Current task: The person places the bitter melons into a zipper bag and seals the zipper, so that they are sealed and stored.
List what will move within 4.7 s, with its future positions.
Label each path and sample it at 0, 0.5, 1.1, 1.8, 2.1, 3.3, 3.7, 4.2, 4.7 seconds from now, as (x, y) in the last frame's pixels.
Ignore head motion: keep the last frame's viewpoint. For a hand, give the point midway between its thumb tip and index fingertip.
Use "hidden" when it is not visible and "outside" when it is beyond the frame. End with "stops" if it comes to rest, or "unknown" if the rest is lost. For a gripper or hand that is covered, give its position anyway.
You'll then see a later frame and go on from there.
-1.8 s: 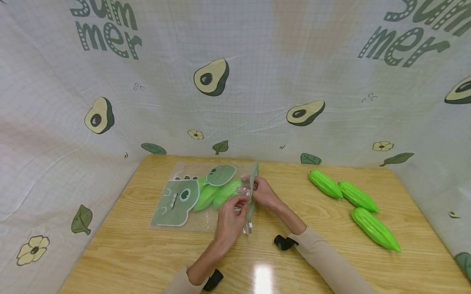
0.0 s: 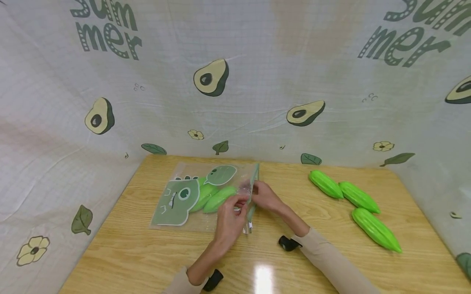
right hand: (245, 193) (249, 194) (256, 194) (270, 192) (276, 190) (301, 181) (306, 179) (312, 176) (315, 174)

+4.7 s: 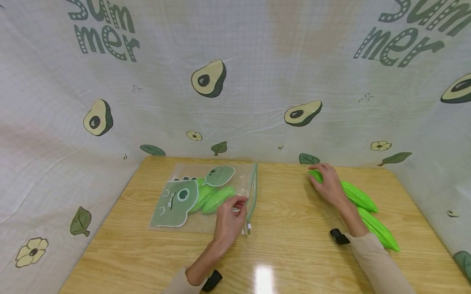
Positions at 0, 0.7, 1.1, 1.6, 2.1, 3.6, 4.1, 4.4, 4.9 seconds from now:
green bitter melon: (325, 184) (324, 184) (323, 184) (322, 185) (320, 186) (315, 192) (309, 193) (306, 193) (302, 191)

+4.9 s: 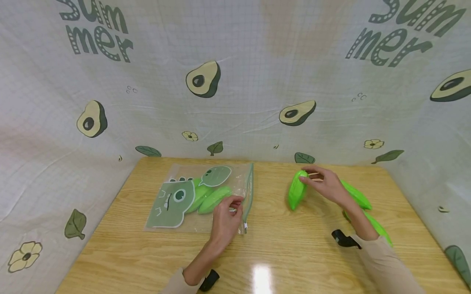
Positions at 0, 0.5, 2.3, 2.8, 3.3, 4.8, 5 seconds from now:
green bitter melon: (297, 189) (292, 186) (274, 178) (267, 177) (263, 176) (249, 178) (248, 178)
right hand: (305, 174) (304, 173) (290, 171) (283, 171) (278, 172) (263, 174) (262, 174)

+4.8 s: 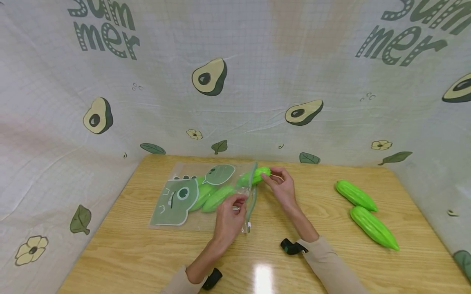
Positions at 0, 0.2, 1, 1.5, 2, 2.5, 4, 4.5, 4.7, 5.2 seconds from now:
green bitter melon: (253, 177) (252, 177) (247, 179) (245, 180) (244, 180) (241, 181) (234, 182) (230, 181) stops
right hand: (268, 174) (267, 174) (262, 176) (261, 177) (259, 177) (256, 180) (250, 184) (248, 185) stops

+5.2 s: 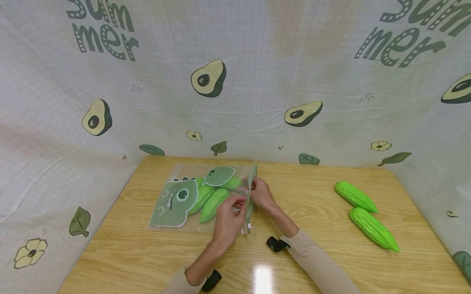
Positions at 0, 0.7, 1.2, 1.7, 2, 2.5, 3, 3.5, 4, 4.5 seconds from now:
right hand: (246, 188) (240, 186) (244, 188) (248, 188) (250, 189) (253, 190) (258, 191) (266, 192) (271, 193) (278, 195)

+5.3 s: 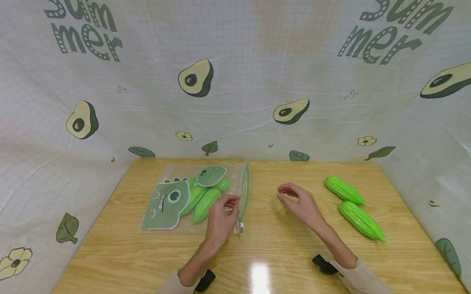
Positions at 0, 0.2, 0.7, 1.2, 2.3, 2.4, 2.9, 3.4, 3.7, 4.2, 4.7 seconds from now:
right hand: (280, 195) (283, 195) (293, 194) (304, 195) (332, 198) (334, 198) (344, 203) (348, 208) stops

